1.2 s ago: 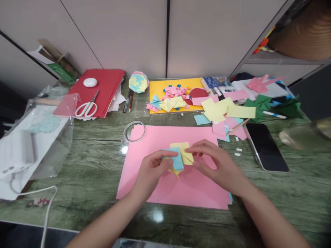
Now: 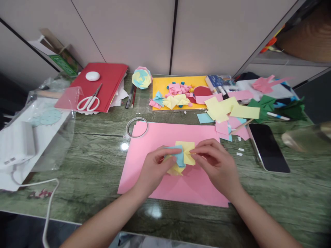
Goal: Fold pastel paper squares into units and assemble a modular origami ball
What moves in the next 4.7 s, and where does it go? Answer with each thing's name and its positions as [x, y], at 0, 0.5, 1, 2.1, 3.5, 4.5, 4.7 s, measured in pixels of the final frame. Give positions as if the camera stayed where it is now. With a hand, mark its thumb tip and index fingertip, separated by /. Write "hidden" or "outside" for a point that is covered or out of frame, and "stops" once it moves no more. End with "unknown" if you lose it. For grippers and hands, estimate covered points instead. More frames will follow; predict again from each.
right hand: [195, 154]/[191, 154] [193, 154]/[190, 154] [193, 154]/[191, 155] [189, 151]/[187, 151] [189, 158]/[187, 155] stops

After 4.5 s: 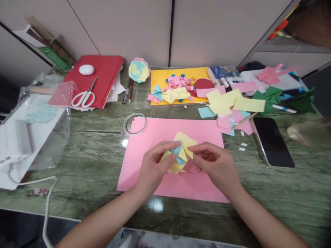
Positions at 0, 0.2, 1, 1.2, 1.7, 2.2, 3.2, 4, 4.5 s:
right hand: [191, 156]/[189, 153] [190, 155]/[189, 151] [188, 155]/[189, 151] [188, 156]/[189, 151] [187, 155]/[192, 153] [187, 154]/[195, 133] [185, 157]/[181, 148] [184, 154]/[183, 158] [184, 154]/[184, 162]

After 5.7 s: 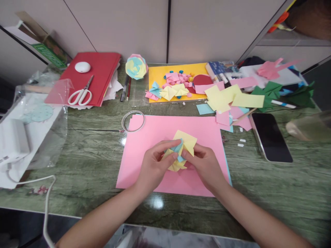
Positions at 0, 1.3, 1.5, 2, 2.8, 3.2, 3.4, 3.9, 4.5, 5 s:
blue and yellow origami assembly: [175, 157] [174, 157] [174, 157] [171, 155] [171, 156] [172, 156] [172, 156] [172, 154] [171, 150] [169, 155]
left hand: [178, 155]/[181, 143] [177, 154]/[180, 144] [176, 153]/[179, 143] [173, 150]/[175, 140] [174, 150]/[174, 138] [176, 151]/[177, 140] [176, 152]/[177, 141] [176, 154]/[182, 143] [178, 154]/[178, 138] [175, 150]/[167, 133]
right hand: [181, 151]/[179, 152] [180, 154]/[176, 150] [182, 152]/[176, 150] [181, 151]/[181, 156] [185, 148]/[188, 156] [181, 151]/[183, 156] [181, 149]/[185, 157] [182, 151]/[179, 148] [182, 148]/[185, 138] [181, 153]/[188, 133]

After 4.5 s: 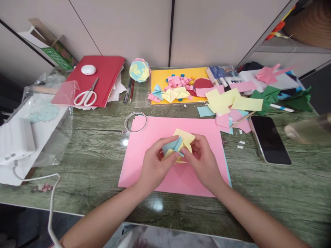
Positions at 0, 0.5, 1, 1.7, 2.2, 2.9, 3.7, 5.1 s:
left hand: [179, 153]/[179, 139] [176, 150]/[169, 134] [180, 150]/[176, 140] [178, 149]/[174, 141] [178, 149]/[173, 144] [179, 150]/[173, 144] [180, 151]/[173, 147] [182, 155]/[173, 153]
right hand: [183, 149]/[186, 139] [182, 153]/[189, 134] [183, 151]/[188, 132] [187, 147]/[192, 130] [186, 150]/[190, 133] [187, 147]/[187, 149] [189, 150]/[191, 155] [188, 148]/[185, 151]

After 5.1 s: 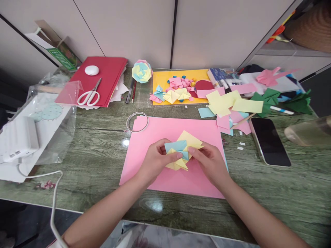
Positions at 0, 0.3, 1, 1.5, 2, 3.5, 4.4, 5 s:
blue and yellow origami assembly: [176, 154] [176, 156] [172, 154] [173, 156] [174, 156] [165, 163] [175, 151] [172, 151]
folded yellow origami unit: [190, 143] [190, 145] [183, 141] [180, 142] [184, 144] [193, 176] [195, 154] [191, 157]
left hand: [183, 155]/[174, 153] [183, 153]/[173, 152] [179, 150]/[171, 149] [180, 151]/[177, 147] [182, 153]/[177, 151] [171, 191]/[172, 199] [179, 150]/[175, 141] [179, 150]/[177, 146]
right hand: [189, 148]/[186, 151] [186, 150]/[186, 151] [184, 151]/[183, 152] [190, 148]/[185, 151] [189, 152]/[192, 159] [205, 174]/[197, 169] [198, 146]/[197, 146] [196, 152]/[189, 145]

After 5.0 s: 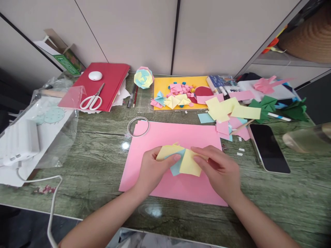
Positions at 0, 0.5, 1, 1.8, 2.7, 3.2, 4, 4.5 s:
folded yellow origami unit: [191, 163] [190, 165] [192, 166] [191, 169] [191, 149] [188, 147] [185, 151] [183, 152]
left hand: [179, 156]/[178, 151] [179, 156]/[178, 154] [180, 157]/[179, 154] [182, 159]/[180, 157] [178, 155]/[179, 159] [180, 153]/[177, 154] [181, 156]/[177, 154] [180, 156]/[176, 160]
right hand: [196, 158]/[190, 151] [193, 159]/[188, 151] [191, 158]/[188, 152] [190, 159]/[188, 149] [200, 144]/[190, 162] [191, 153]/[187, 158] [188, 156]/[187, 162] [186, 159]/[187, 165]

